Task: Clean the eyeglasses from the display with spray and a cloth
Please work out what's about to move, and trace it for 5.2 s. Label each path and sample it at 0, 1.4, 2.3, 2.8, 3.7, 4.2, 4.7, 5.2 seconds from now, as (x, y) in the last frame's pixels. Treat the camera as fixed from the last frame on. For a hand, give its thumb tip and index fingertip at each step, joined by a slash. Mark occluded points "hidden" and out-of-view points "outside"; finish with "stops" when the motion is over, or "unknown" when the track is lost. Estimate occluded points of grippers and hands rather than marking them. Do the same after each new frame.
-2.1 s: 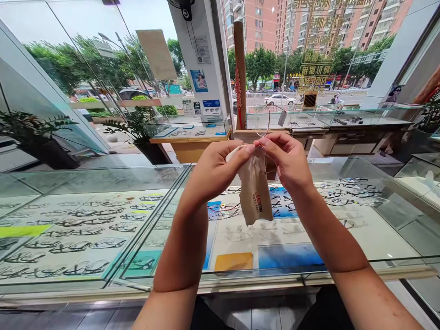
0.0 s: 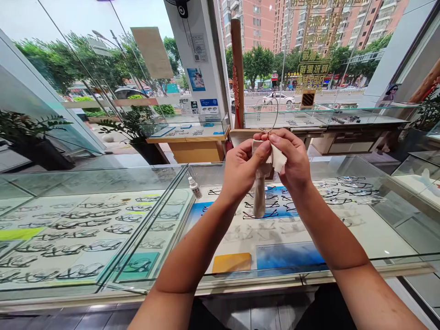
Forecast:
beige cleaning cloth: (263, 172) (252, 176) (251, 175) (249, 170) (255, 174) (251, 178) (255, 167) (259, 177)
thin rose-gold wire eyeglasses: (268, 133) (261, 152) (259, 148) (259, 149) (261, 149) (261, 158) (261, 143) (260, 144)
left hand: (274, 142)/(271, 149) (237, 125)/(244, 144) (264, 147)/(254, 143) (246, 130)/(247, 146) (256, 140)/(253, 148) (249, 131)/(247, 147) (242, 126)/(244, 142) (261, 148)/(255, 157)
right hand: (269, 135)/(268, 140) (264, 145)/(268, 149) (257, 158)/(262, 162) (257, 153)/(264, 159) (265, 155)/(269, 161) (257, 161)/(261, 164) (265, 145)/(270, 150) (261, 148)/(266, 154)

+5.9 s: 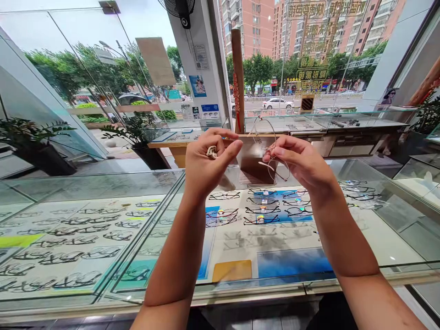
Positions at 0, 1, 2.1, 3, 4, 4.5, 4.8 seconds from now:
beige cleaning cloth: (212, 152) (233, 165) (199, 151) (203, 153) (207, 154) (208, 151) (211, 151)
thin rose-gold wire eyeglasses: (267, 152) (265, 155) (248, 134) (252, 135) (255, 135) (255, 131) (257, 131)
left hand: (244, 144)/(223, 160) (269, 167)/(254, 136) (238, 146)/(208, 129) (244, 150)/(214, 130) (244, 144)/(219, 129) (242, 142)/(223, 123) (242, 140)/(226, 123)
right hand: (271, 150)/(275, 154) (273, 156)/(277, 164) (299, 138)/(301, 143) (281, 144)/(287, 129) (285, 142)/(285, 127) stops

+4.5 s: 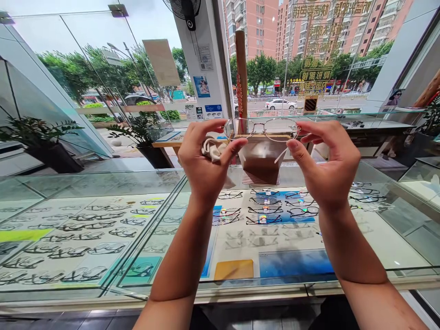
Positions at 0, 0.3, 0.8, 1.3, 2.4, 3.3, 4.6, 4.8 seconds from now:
beige cleaning cloth: (214, 150) (216, 150) (217, 151) (220, 154) (219, 153) (222, 154) stops
left hand: (247, 141)/(229, 123) (247, 140)/(231, 123) (248, 141)/(230, 127) (251, 145)/(231, 129) (247, 140)/(225, 121) (253, 142)/(230, 125) stops
right hand: (292, 141)/(292, 125) (292, 141)/(293, 126) (289, 141)/(288, 127) (290, 140)/(287, 126) (290, 142)/(289, 118) (297, 129)/(288, 124) (308, 130)/(300, 125) (303, 127)/(296, 128)

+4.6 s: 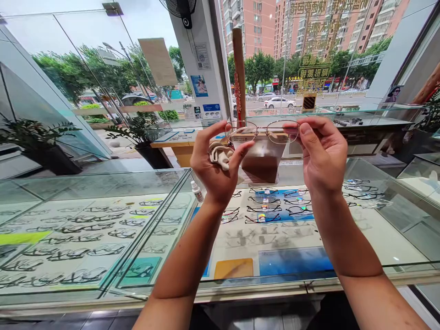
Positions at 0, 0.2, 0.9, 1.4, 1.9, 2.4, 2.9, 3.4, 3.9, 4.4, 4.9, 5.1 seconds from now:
beige cleaning cloth: (221, 154) (219, 155) (249, 204) (242, 211) (174, 230) (186, 228) (186, 230) (186, 230) (186, 230) (185, 228) (204, 219) (229, 202)
thin rose-gold wire eyeglasses: (262, 132) (261, 132) (271, 134) (266, 144) (230, 178) (227, 192) (228, 200) (225, 201) (226, 201) (229, 201) (229, 201) hidden
dark-framed eyeglasses: (227, 194) (227, 194) (227, 194) (227, 194) (227, 194) (227, 194) hidden hidden hidden (237, 192) (251, 185) (254, 180)
left hand: (253, 144)/(228, 125) (251, 143)/(226, 123) (256, 131)/(262, 142) (268, 153)/(273, 166) (178, 199)/(179, 207) (189, 206)/(188, 214) (190, 206)/(188, 215) (190, 207)/(188, 216) (190, 207)/(188, 216) (188, 209)/(188, 212) (215, 195)/(214, 201) (234, 179)/(233, 188)
right hand: (304, 127)/(296, 122) (300, 125)/(293, 126) (271, 146)/(271, 137) (269, 152)/(270, 151) (232, 180)/(234, 178) (232, 195)/(232, 195) (232, 201)/(230, 203) (228, 200)/(227, 201) (227, 195)/(228, 196) (228, 194)/(233, 200) (256, 192)/(251, 189) (260, 188)/(255, 186)

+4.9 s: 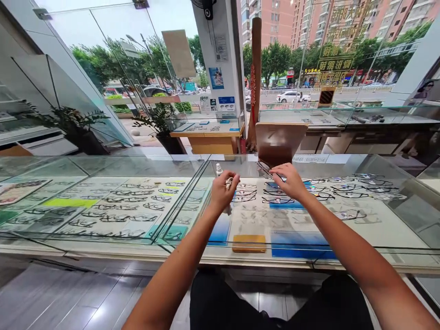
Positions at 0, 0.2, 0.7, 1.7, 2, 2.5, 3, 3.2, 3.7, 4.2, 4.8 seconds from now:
beige cleaning cloth: (228, 194) (249, 182) (258, 183) (251, 194) (245, 192) (244, 190) (261, 188) (260, 187) (245, 183) (239, 189) (244, 185)
dark-framed eyeglasses: (268, 171) (272, 165) (268, 166) (262, 185) (259, 181) (267, 170) (278, 168) (281, 169) (295, 164) (294, 166) (292, 169)
small white spray bottle: (219, 171) (219, 171) (219, 171) (219, 171) (219, 171) (219, 171) (219, 171) (219, 171) (219, 171) (218, 173) (243, 162)
left hand: (238, 175)/(236, 181) (255, 163)/(253, 171) (271, 175)/(267, 176) (261, 178)/(257, 183) (246, 166)/(244, 170) (244, 161)/(242, 166) (271, 184)/(276, 176) (272, 182)/(274, 180) (253, 164)/(241, 155) (228, 165)/(222, 167) (249, 160)/(245, 158)
right hand: (273, 176)/(267, 174) (277, 173)/(272, 171) (274, 177)/(268, 170) (266, 187)/(262, 188) (267, 186)/(266, 189) (273, 178)/(273, 180) (283, 170)/(279, 170) (285, 168)/(280, 166) (298, 161)/(296, 163) (296, 162)/(294, 164) (293, 165)/(291, 166)

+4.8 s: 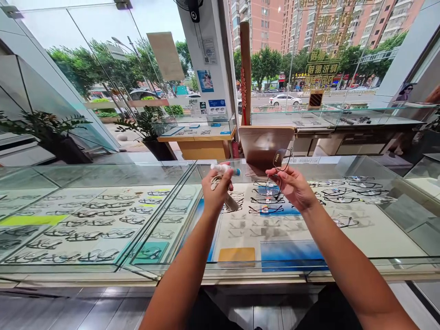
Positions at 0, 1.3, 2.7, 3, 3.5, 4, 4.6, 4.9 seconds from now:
beige cleaning cloth: (226, 196) (242, 211) (237, 210) (183, 199) (181, 206) (174, 212) (223, 210) (239, 205)
dark-framed eyeglasses: (276, 179) (266, 178) stops
small white spray bottle: (225, 171) (235, 185) (241, 188) (192, 163) (195, 182) stops
left hand: (231, 168)/(229, 165) (243, 188)/(242, 190) (247, 183)/(245, 192) (201, 161)/(196, 168) (203, 181)/(197, 185) (199, 183)/(187, 181) (230, 197)/(228, 181) (251, 192)/(248, 182)
right hand: (279, 173)/(278, 173) (268, 178)/(268, 181) (265, 180)/(264, 182) (268, 177)/(268, 180) stops

